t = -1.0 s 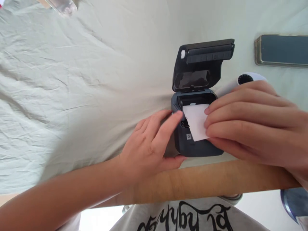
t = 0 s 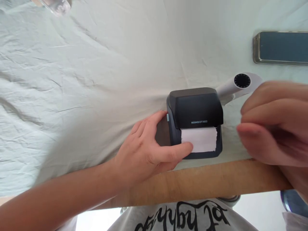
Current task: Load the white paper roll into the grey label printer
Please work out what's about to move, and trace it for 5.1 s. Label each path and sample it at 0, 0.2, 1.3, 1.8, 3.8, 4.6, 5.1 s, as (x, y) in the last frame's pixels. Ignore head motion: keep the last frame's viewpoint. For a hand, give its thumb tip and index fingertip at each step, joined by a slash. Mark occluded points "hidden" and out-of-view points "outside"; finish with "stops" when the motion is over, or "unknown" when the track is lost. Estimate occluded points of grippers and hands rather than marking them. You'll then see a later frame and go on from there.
thick white paper roll with small core: (199, 138) (200, 138) (199, 139) (199, 139) hidden hidden (272, 53)
left hand: (170, 151)/(183, 145) (173, 152)/(188, 141) (183, 155)/(170, 109) (184, 153)/(171, 112) (184, 156)/(169, 111) (179, 149)/(169, 109) (179, 150)/(169, 110)

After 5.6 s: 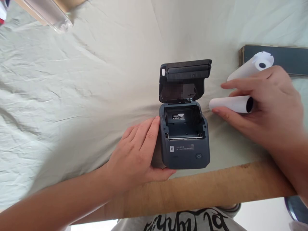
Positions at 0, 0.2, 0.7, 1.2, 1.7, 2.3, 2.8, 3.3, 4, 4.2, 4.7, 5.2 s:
thin white paper roll with wide black core: (231, 105) (231, 99) (222, 107) (225, 108) (224, 109) (187, 112) (188, 130) (185, 133) (188, 148) stops
left hand: (173, 160)/(162, 117) (174, 160)/(163, 117) (174, 160)/(163, 116) (173, 159)/(162, 118) (175, 160)/(163, 119) (179, 167)/(164, 117) (175, 162)/(179, 134) (171, 162)/(176, 148) (161, 147)/(146, 144) (149, 129)/(116, 148) (122, 107)/(65, 104) (146, 79)/(136, 83)
right hand: (212, 104)/(218, 87) (213, 110)/(223, 83) (209, 112)/(206, 104) (211, 112)/(217, 104) (222, 115)/(219, 110) (189, 116)/(195, 125) (189, 143)/(197, 151) (198, 115)/(209, 101) (187, 125)/(188, 109) (187, 124)/(187, 109) (187, 127)/(181, 113) (189, 127)/(183, 119)

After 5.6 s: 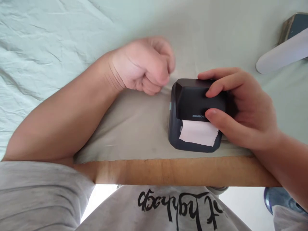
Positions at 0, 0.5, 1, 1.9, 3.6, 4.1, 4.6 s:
thin white paper roll with wide black core: (199, 132) (199, 132) (199, 132) (199, 132) hidden (249, 77) (253, 76)
left hand: (168, 77)/(145, 55) (171, 118)/(146, 116) (171, 115)/(145, 114) (166, 108)/(152, 112) (168, 111)/(147, 107) (168, 112)/(150, 108) (168, 110)/(149, 109)
right hand: (202, 111)/(202, 98) (200, 115)/(200, 90) (208, 104)/(202, 81) (226, 96)/(205, 79) unknown

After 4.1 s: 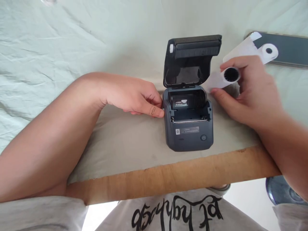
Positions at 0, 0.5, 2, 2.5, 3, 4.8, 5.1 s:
thick white paper roll with small core: (250, 53) hidden (262, 62) (259, 57) hidden (190, 117) (195, 130)
left hand: (162, 117)/(143, 116) (161, 115)/(143, 116) (163, 121)/(143, 114) (162, 120)/(143, 114) (164, 120)/(143, 115) (183, 141)/(161, 123) (178, 138)/(167, 123)

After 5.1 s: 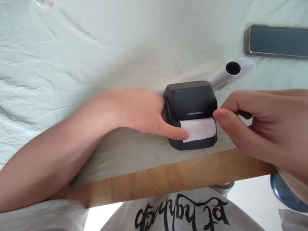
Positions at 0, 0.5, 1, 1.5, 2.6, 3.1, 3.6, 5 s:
thick white paper roll with small core: (198, 128) (199, 129) (199, 129) (199, 129) (199, 129) (199, 129) (192, 111) (260, 56)
left hand: (181, 137)/(169, 122) (192, 117)/(150, 125) (166, 132)/(142, 125) (186, 123)/(148, 122) (160, 116)/(151, 121) (160, 115)/(145, 118) (163, 117)/(144, 117) (162, 117)/(145, 115)
right hand: (218, 105)/(243, 128) (193, 105)/(238, 122) (208, 102)/(234, 126) (197, 109)/(235, 119) (204, 101)/(220, 122) (200, 115)/(234, 114) (205, 99)/(206, 98) (229, 69)/(251, 46)

